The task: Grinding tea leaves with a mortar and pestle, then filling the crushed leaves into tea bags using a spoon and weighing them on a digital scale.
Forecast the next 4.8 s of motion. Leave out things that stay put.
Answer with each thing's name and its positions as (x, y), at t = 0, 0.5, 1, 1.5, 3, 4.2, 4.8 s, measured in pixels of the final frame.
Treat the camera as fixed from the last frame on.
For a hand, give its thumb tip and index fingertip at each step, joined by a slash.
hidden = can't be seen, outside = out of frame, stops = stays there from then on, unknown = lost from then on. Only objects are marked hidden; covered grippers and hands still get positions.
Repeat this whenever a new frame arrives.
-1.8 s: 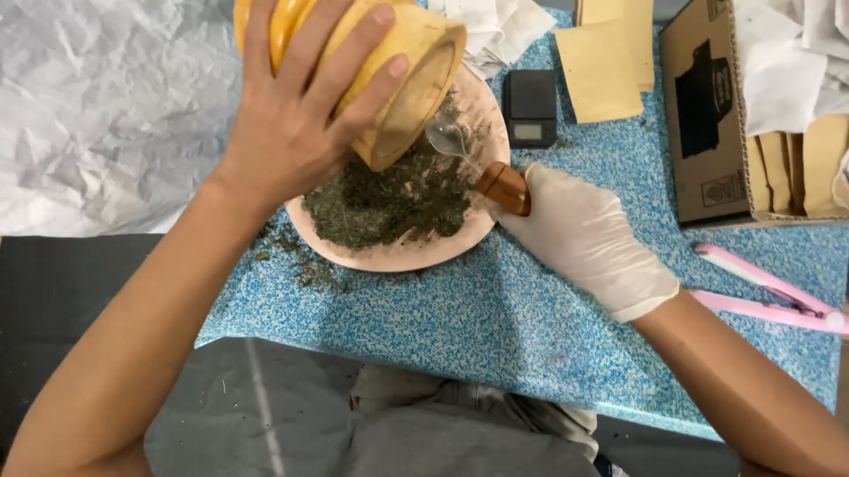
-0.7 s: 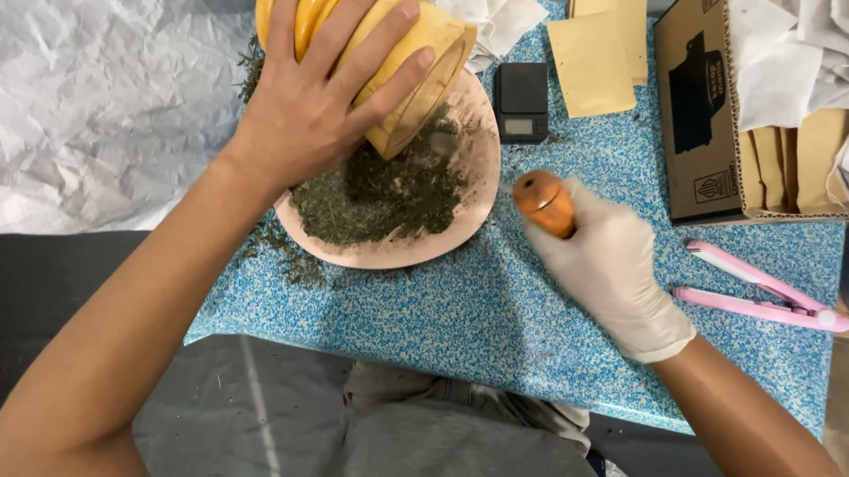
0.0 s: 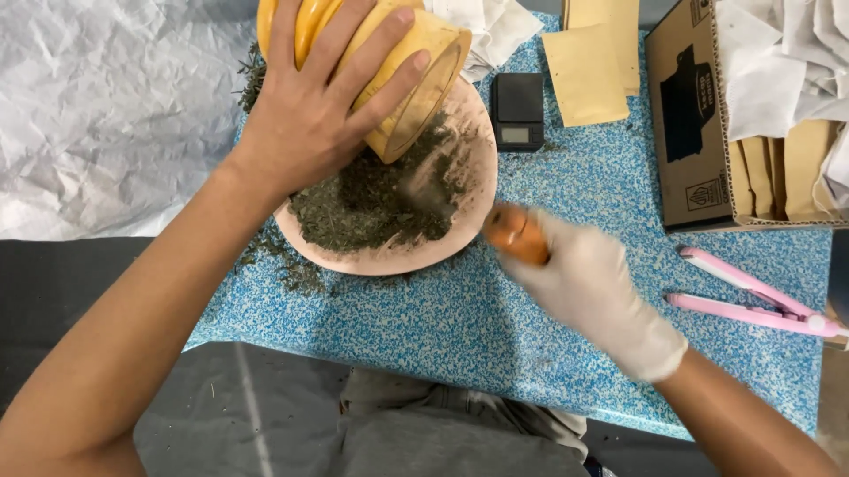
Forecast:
yellow wooden mortar: (371, 64) (338, 46) (313, 46) (303, 42) (311, 50) (339, 58) (395, 83)
brown wooden pestle: (525, 241) (531, 279) (526, 163) (593, 124) (549, 223) (570, 260) (623, 252)
clear plastic spoon: (448, 205) (447, 226) (417, 151) (451, 116) hidden hidden (533, 176)
left hand: (361, 72)/(419, 58) (349, 57)/(370, 11) (327, 50)/(332, 3) (327, 56)/outside (350, 63)/(316, 12) (358, 78)/(371, 29) (422, 109)/(477, 108)
right hand: (505, 249)/(504, 224) (509, 281)/(519, 270) (477, 160)/(485, 150) (500, 156)/(526, 154) (501, 198)/(517, 210) (521, 239)/(526, 218) (578, 205)/(581, 216)

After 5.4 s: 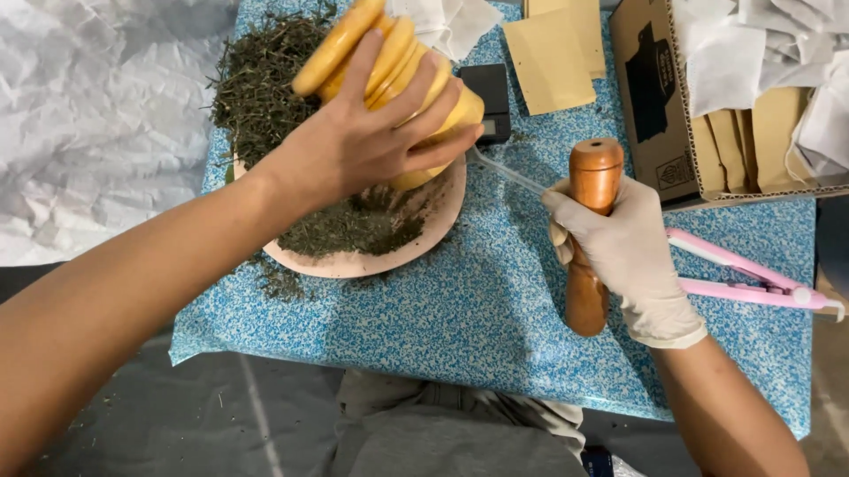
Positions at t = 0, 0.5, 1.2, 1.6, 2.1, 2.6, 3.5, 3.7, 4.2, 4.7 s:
yellow wooden mortar: (391, 93) (401, 95) (490, 133) (557, 161) (626, 174) (609, 166) stops
brown wooden pestle: (590, 238) (591, 240) (659, 246) (832, 331) (793, 276) outside (721, 126) (691, 92) (668, 119) (668, 119)
clear plastic spoon: (507, 172) (510, 175) (543, 143) (707, 163) (691, 214) (760, 162) (343, 62) (339, 83) (388, 74) hidden
white tea bag: hidden hidden hidden hidden hidden hidden hidden hidden outside (374, 25)
left hand: (405, 124)/(482, 127) (433, 129)/(492, 126) unknown
right hand: (545, 195)/(549, 208) (545, 196)/(552, 209) (618, 190)/(627, 202) (794, 260)/(795, 280) (754, 224)/(733, 263) (806, 285)/(844, 271) outside (595, 23)/(618, 5) (419, 27)/(425, 16) (398, 35)/outside

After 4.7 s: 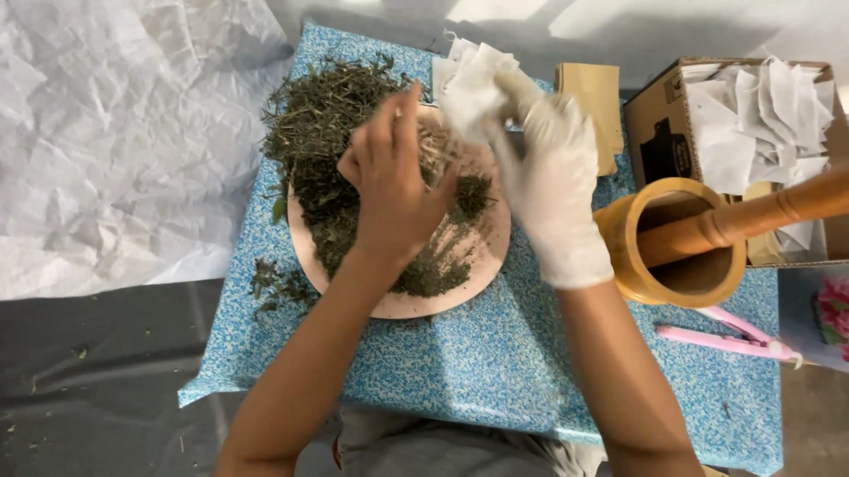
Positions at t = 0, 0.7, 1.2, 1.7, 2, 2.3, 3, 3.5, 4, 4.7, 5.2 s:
clear plastic spoon: hidden hidden (447, 152) (447, 152) (447, 152) (417, 208) (509, 174) (507, 168) (497, 179) (493, 189) (476, 191)
white tea bag: (471, 103) (494, 195) (489, 224) (461, 225) (376, 152) (371, 150) (457, 215) (459, 208) (437, 182) (440, 190) (454, 203)
left hand: (459, 168)/(435, 113) (490, 198)/(469, 209) (482, 215)/(477, 217) (477, 230)/(482, 207) (416, 142)/(394, 143) (408, 136)/(387, 142) (448, 227)/(447, 207) (450, 216)/(454, 201) (437, 190)/(438, 170) (440, 185)/(448, 169) (472, 204)/(460, 184)
right hand: (489, 113)/(500, 77) (506, 220)/(527, 192) (498, 234)/(497, 233) (483, 235)/(480, 221) (436, 186)/(436, 171) (424, 178)/(424, 161) (530, 169)/(525, 172) (513, 181)/(509, 184) (521, 196)/(512, 181) (510, 198)/(506, 180) (488, 196)/(489, 181)

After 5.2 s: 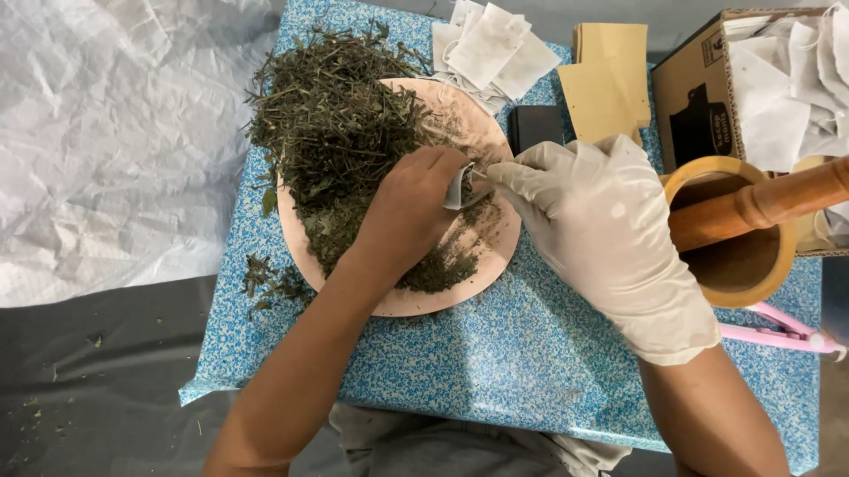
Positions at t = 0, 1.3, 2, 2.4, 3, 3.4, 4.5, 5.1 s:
clear plastic spoon: (483, 176) (533, 168) (452, 234) (452, 234) (459, 245) (470, 244) (474, 251) (472, 250)
white tea bag: (459, 188) (411, 155) (389, 142) (399, 144) (450, 155) (531, 94) (547, 111) (532, 117)
left hand: (479, 189)/(466, 167) (466, 160)/(452, 150) (434, 130)/(428, 125) (440, 127)/(442, 121) (471, 102)/(461, 133) (554, 72)/(547, 56) (556, 80)/(548, 91) (522, 76)/(499, 57)
right hand: (497, 182)/(498, 165) (600, 174)/(590, 161) (510, 194)/(542, 218) (512, 199)/(538, 213) (486, 301)/(486, 271) (510, 305)/(513, 277) stops

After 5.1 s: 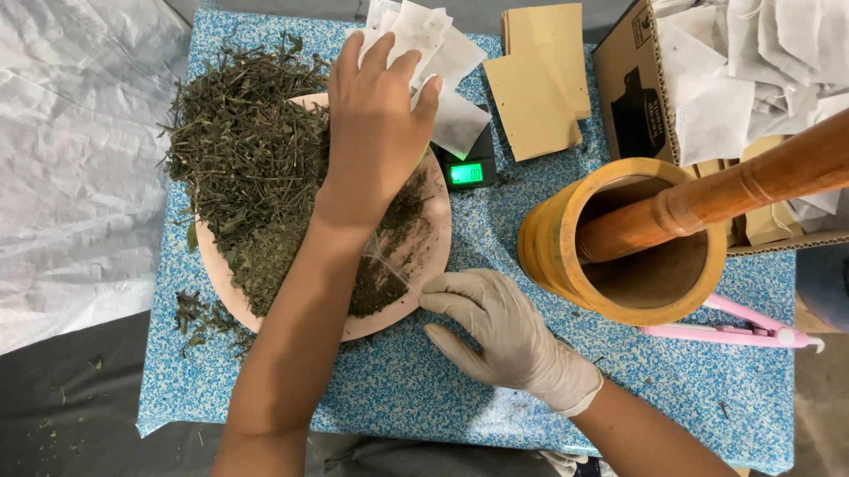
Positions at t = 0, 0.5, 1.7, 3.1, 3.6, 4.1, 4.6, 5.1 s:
white tea bag: (456, 122) (456, 122) (488, 50) (731, 41) stops
white tea bag: hidden hidden hidden hidden (407, 32) (397, 34) (346, 206) (375, 215)
left hand: (433, 80)/(413, 59) (430, 90)/(403, 90) (487, 55)/(479, 65) (269, 114)/(263, 81) (233, 121)/(235, 89) (252, 123)/(261, 97) (367, 213)/(382, 194) (380, 200)/(378, 210)
right hand: (428, 325)/(422, 300) (428, 324)/(422, 299) (836, 284)/outside (384, 154)/(394, 140) (393, 69)/(433, 82) (395, 50)/(416, 67) (380, 196)/(374, 183) (394, 229)/(387, 212)

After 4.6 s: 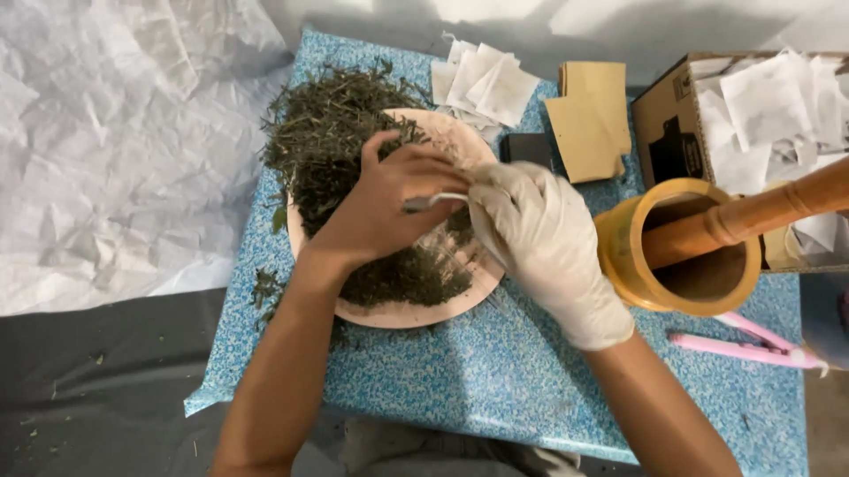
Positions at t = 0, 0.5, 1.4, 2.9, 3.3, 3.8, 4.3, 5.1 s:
clear plastic spoon: hidden hidden hidden (471, 189) (503, 195) (495, 210) (484, 206) (489, 201)
white tea bag: (444, 200) (466, 211) (466, 214) (417, 175) (434, 202) (445, 214) (452, 213) (440, 194)
left hand: (461, 208)/(473, 194) (469, 199)/(467, 208) (481, 221)/(474, 211) (428, 170)/(422, 174) (437, 206)/(437, 193) (434, 223)/(444, 198) (439, 220)/(456, 198) (444, 194)/(452, 184)
right hand: (478, 194)/(478, 181) (482, 225)/(482, 208) (481, 217)/(479, 221) (498, 191)/(484, 187) (526, 210)/(519, 197) (515, 218)/(509, 208) (499, 226)/(492, 210) (512, 214)/(514, 192)

